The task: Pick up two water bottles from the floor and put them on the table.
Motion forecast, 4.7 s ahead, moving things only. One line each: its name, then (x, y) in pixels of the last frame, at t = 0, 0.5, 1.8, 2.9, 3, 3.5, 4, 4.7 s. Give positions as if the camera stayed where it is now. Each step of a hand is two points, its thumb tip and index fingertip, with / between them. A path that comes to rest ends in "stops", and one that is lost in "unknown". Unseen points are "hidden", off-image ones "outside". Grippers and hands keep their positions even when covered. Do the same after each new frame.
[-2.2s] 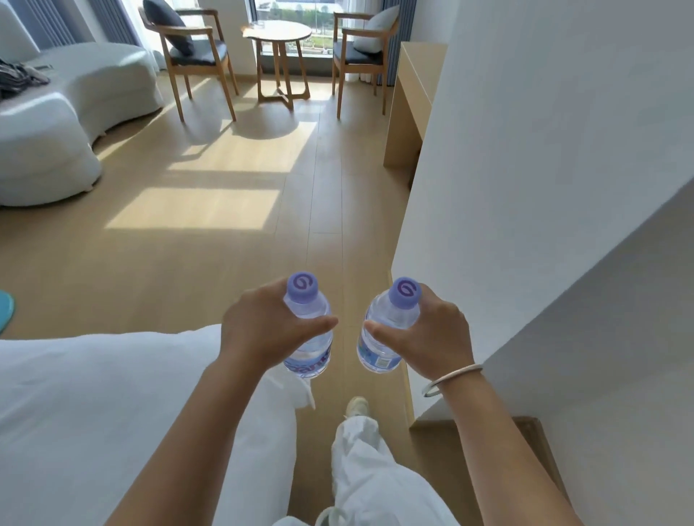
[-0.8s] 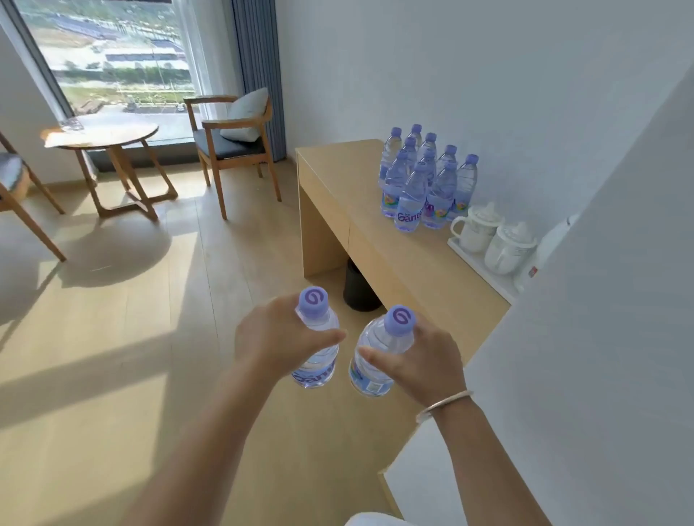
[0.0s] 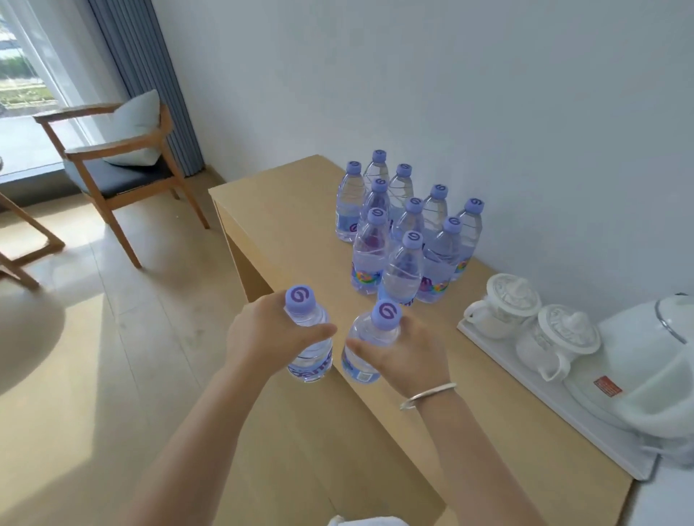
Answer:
clear water bottle with purple cap: (308, 334) (303, 237) (311, 201) hidden hidden hidden hidden hidden
clear water bottle with purple cap: (371, 342) (332, 265) (333, 223) hidden hidden hidden hidden hidden
left hand: (333, 324)/(305, 323) (324, 232)/(303, 231) (335, 308)/(319, 296) unknown
right hand: (348, 337)/(368, 330) (314, 257)/(336, 251) (345, 308)/(361, 307) unknown

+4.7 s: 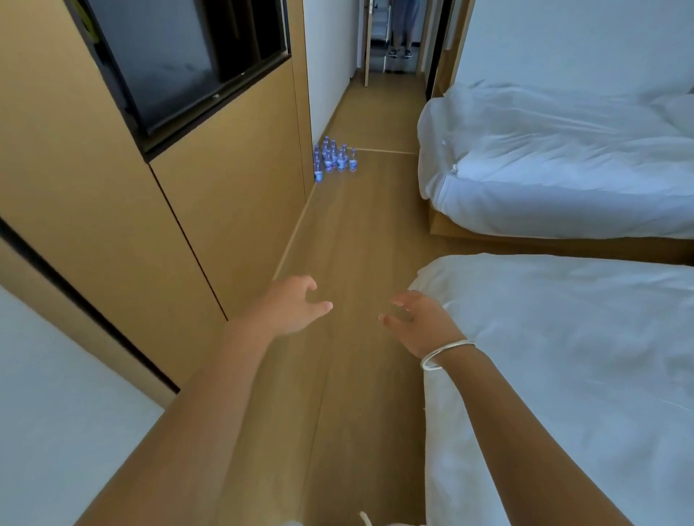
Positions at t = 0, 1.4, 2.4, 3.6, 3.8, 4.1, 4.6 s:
left hand: (331, 299)/(314, 280) (351, 115)/(342, 115) (354, 90)/(348, 93) unknown
right hand: (380, 311)/(388, 295) (372, 117)/(373, 118) (372, 90)/(372, 92) (363, 86)/(364, 90) (361, 100)/(363, 102) (355, 138)/(358, 140) (349, 157)/(351, 156)

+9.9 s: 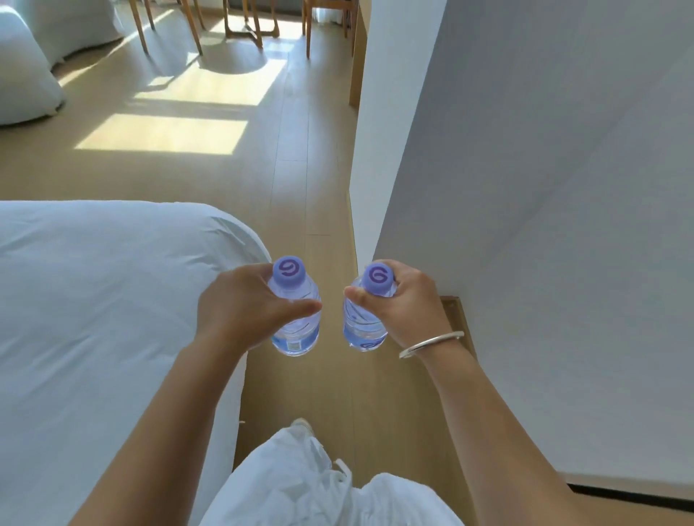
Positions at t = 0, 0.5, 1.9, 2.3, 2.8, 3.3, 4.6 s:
clear water bottle with purple cap: (294, 307) (261, 173) outside outside outside outside outside
clear water bottle with purple cap: (369, 307) (320, 174) outside outside outside outside outside
left hand: (322, 300)/(298, 291) (282, 175)/(263, 165) outside outside outside outside (382, 5)/(387, 14)
right hand: (344, 286)/(361, 282) (306, 160)/(319, 159) outside outside outside outside outside/(391, 3)

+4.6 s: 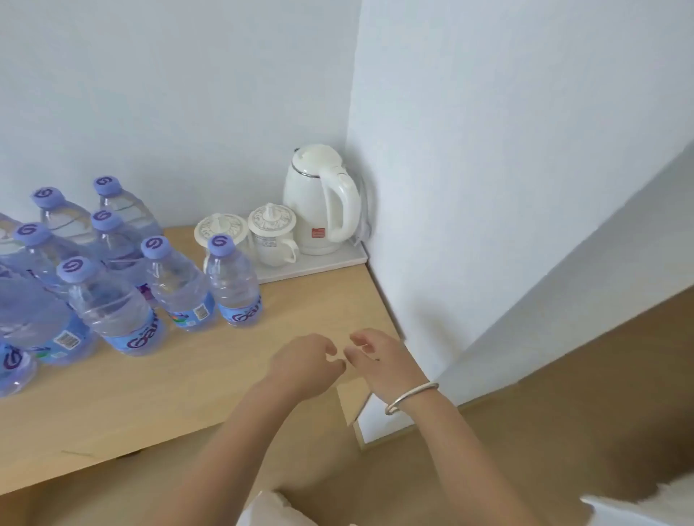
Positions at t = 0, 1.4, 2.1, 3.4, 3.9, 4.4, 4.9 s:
left hand: (344, 354)/(335, 344) outside outside outside outside outside outside
right hand: (345, 343)/(346, 329) outside outside outside outside outside outside

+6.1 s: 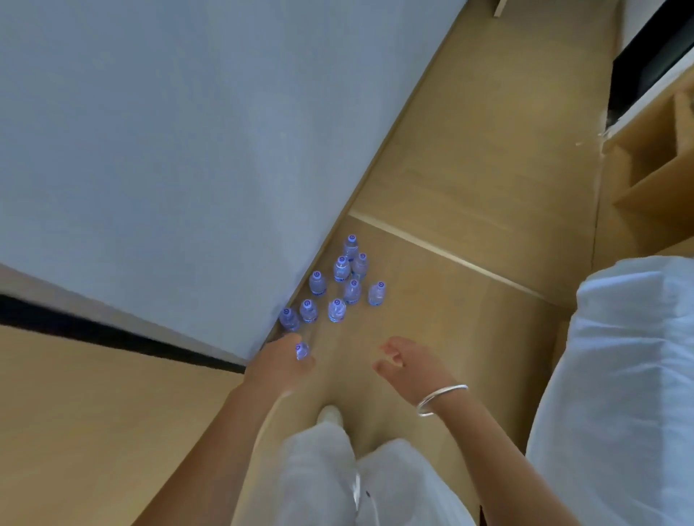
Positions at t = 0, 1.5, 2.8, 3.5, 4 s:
clear water bottle with purple cap: (301, 350) (306, 343) outside hidden hidden
clear water bottle with purple cap: (337, 310) (337, 314) (257, 519) hidden hidden
left hand: (309, 352)/(306, 350) (319, 344)/(303, 344) outside unknown
right hand: (374, 357)/(379, 345) (332, 320)/(334, 306) outside/(218, 520) unknown

